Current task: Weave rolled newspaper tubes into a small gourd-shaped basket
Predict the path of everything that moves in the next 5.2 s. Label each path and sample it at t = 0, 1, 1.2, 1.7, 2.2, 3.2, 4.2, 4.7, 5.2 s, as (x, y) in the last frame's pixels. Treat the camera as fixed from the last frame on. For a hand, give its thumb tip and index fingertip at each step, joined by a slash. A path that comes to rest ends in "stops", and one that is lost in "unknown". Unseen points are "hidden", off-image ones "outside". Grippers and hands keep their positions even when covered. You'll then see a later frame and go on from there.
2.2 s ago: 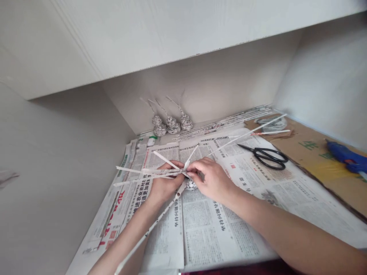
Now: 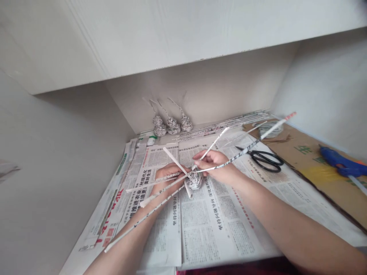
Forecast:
right hand: (194, 163)/(195, 159) (192, 168)/(191, 165) (191, 170)/(189, 168) (190, 173)/(188, 171) (193, 170)/(191, 168) (195, 176)/(191, 181) (191, 165)/(190, 171) (195, 170)/(194, 170) (196, 174)/(190, 174)

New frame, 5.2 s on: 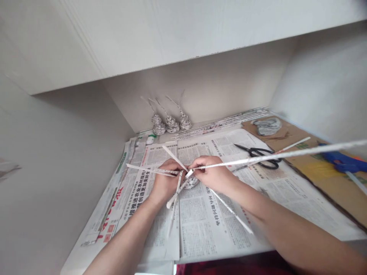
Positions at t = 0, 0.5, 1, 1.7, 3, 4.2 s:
right hand: (193, 171)/(188, 171) (189, 171)/(188, 166) (190, 166)/(194, 166) (190, 164)/(194, 166) (190, 177)/(192, 175) (190, 174)/(185, 170)

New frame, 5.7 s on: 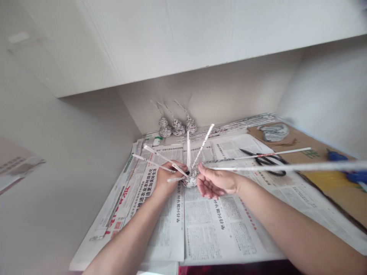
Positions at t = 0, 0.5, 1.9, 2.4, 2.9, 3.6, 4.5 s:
unfinished woven newspaper basket with long spokes: (191, 178) (195, 182) (197, 182) stops
left hand: (187, 168)/(185, 167) (191, 171)/(189, 170) (192, 172)/(192, 170) stops
right hand: (197, 166)/(204, 195) (198, 169)/(194, 165) (195, 168)/(197, 166) (197, 165)/(197, 159) (198, 164)/(199, 164) (217, 140)/(216, 141) (198, 170)/(199, 168)

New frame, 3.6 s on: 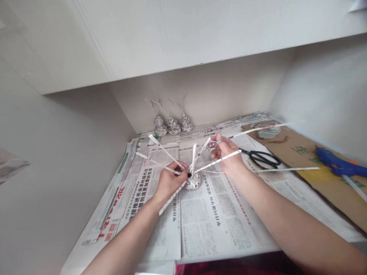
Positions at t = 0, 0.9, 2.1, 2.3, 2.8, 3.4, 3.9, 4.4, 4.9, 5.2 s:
unfinished woven newspaper basket with long spokes: (193, 180) (194, 181) (193, 181) (192, 181) (193, 175) (192, 172) (192, 174) stops
left hand: (188, 171)/(188, 169) (189, 171)/(190, 169) (196, 174)/(192, 171) (193, 171)/(192, 168) (190, 164)/(188, 163) (188, 162)/(185, 163) (190, 163)/(185, 161) (192, 164)/(189, 160) (188, 165)/(190, 164) (189, 165)/(190, 164)
right hand: (212, 138)/(212, 140) (194, 168)/(194, 166) (194, 164)/(194, 164) (195, 168)/(194, 166) (195, 162)/(194, 163) (195, 162)/(197, 168) (198, 163)/(197, 165) (196, 161)/(195, 161) (195, 160)/(196, 165) (194, 163)/(193, 165)

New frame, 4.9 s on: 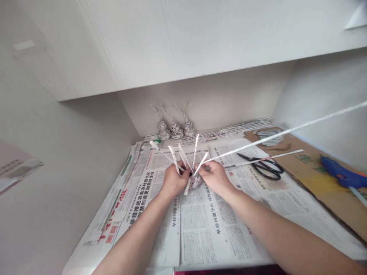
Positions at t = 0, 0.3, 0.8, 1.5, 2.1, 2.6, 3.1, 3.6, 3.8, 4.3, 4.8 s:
unfinished woven newspaper basket with long spokes: (195, 180) (195, 180) (195, 182) (196, 181) (196, 182) (196, 184) (198, 185) (199, 186) (197, 182) (193, 176) (189, 172)
left hand: (189, 170)/(191, 170) (190, 170)/(191, 170) (192, 171)/(193, 169) (192, 170)/(193, 170) (193, 170)/(193, 169) (194, 175)/(195, 175) (196, 175)/(196, 173) (195, 176)/(196, 173) (193, 173)/(192, 171) (187, 166)/(185, 167) (179, 163)/(181, 162)
right hand: (196, 166)/(196, 170) (195, 169)/(194, 170) (195, 169)/(196, 172) (197, 165)/(198, 167) (197, 167)/(197, 167) (196, 167)/(199, 170) (195, 165)/(198, 166) (194, 167)/(192, 166) (196, 169)/(191, 162) (199, 164)/(199, 168) (204, 153)/(199, 170)

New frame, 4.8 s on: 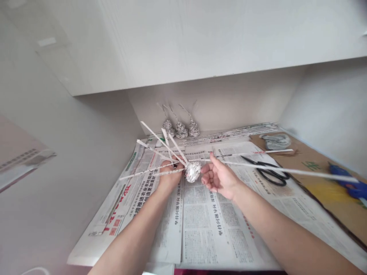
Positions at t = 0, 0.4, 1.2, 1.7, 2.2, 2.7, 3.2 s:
unfinished woven newspaper basket with long spokes: (193, 172) (196, 176) (201, 183) stops
left hand: (184, 162)/(185, 161) (189, 165)/(191, 165) (199, 172)/(198, 172) (200, 172)/(200, 172) stops
right hand: (209, 153)/(203, 170) (203, 166)/(199, 162) (202, 166)/(204, 168) (202, 165)/(206, 170) (199, 169)/(202, 166) (201, 170)/(205, 170) (206, 162)/(203, 162)

